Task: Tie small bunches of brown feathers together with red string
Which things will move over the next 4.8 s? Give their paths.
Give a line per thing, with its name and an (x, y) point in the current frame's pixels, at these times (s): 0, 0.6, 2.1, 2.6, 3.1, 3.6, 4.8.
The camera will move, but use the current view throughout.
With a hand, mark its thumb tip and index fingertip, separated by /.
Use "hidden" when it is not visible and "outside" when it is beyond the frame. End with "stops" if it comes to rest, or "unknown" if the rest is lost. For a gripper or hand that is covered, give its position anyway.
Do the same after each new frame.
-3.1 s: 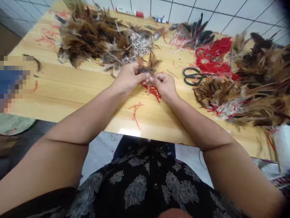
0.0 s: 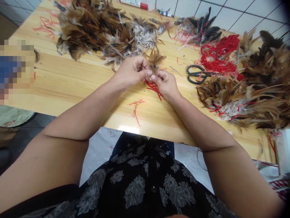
left hand: (163, 71)/(145, 72) (164, 77)/(146, 74) (118, 71)/(116, 70) (135, 63)/(133, 64) (130, 72)/(130, 71) (146, 65)/(137, 61) (162, 72)/(144, 68)
right hand: (143, 74)/(152, 82) (146, 80)/(150, 84) (151, 71)/(157, 80) (148, 71)/(156, 80) (148, 72)/(153, 80) (147, 71)/(155, 80) (144, 73)/(154, 81)

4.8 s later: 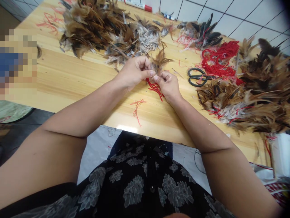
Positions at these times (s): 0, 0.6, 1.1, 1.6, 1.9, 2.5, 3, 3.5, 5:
left hand: (165, 73)/(147, 69) (163, 75)/(151, 75) (161, 75)/(149, 74) (158, 76)/(151, 74) (116, 56)/(117, 55) (127, 69)/(125, 67) (157, 77)/(148, 73) (161, 74)/(147, 70) (153, 62)/(143, 64)
right hand: (146, 74)/(155, 82) (147, 76)/(153, 84) (146, 77)/(149, 82) (147, 77)/(153, 83) (150, 72)/(155, 81) (150, 71)/(155, 80) (147, 71)/(153, 81) (145, 73)/(152, 81) (151, 71)/(153, 78)

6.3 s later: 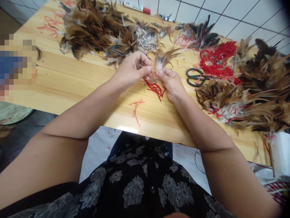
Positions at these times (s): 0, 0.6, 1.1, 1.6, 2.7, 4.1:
small bunch of brown feathers: (162, 61) (163, 61) (163, 61) (160, 63) (158, 66) (152, 65)
left hand: (159, 69)/(147, 65) (154, 83)/(151, 76) (157, 71)/(147, 69) (157, 71)/(147, 70) (150, 75)/(151, 69) (157, 78)/(154, 74)

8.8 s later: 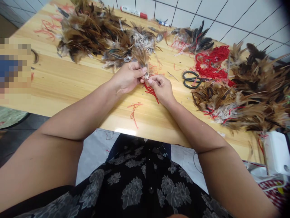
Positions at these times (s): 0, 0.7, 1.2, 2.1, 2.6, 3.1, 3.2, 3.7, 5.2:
small bunch of brown feathers: (143, 62) (146, 64) (147, 65) (155, 64) (161, 62) (161, 61) (160, 61) (159, 62) (157, 63)
left hand: (155, 69)/(141, 74) (158, 70)/(145, 77) (157, 72)/(146, 76) (149, 66)/(142, 62) (127, 65)/(128, 66) (132, 66)/(131, 69) (131, 66)/(128, 69) (135, 80)/(138, 80) (149, 76)/(145, 74)
right hand: (141, 76)/(147, 83) (140, 77)/(146, 84) (144, 75)/(147, 81) (148, 72)/(152, 81) (152, 65)/(157, 78) (153, 67)/(157, 79) (153, 66)/(157, 79) (153, 66)/(155, 79) (149, 70)/(152, 81)

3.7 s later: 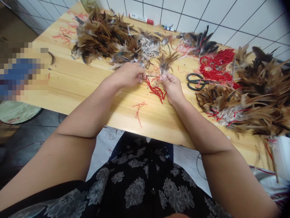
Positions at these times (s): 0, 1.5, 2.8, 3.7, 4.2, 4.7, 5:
small bunch of brown feathers: (164, 64) (162, 65) (161, 68) (162, 67) (163, 66) (161, 67) (159, 69)
single brown feather: hidden hidden hidden (146, 60) (148, 68) (151, 68) hidden
left hand: (140, 81)/(143, 81) (154, 78)/(151, 76) (111, 58)/(114, 58) (148, 68)/(141, 67) (145, 75)/(142, 74) (162, 75)/(150, 76) (160, 78)/(149, 77)
right hand: (158, 68)/(160, 81) (154, 72)/(157, 82) (157, 78)/(158, 83) (156, 75)/(157, 82) (155, 74)/(158, 83) (152, 73)/(155, 83) (148, 73)/(153, 84)

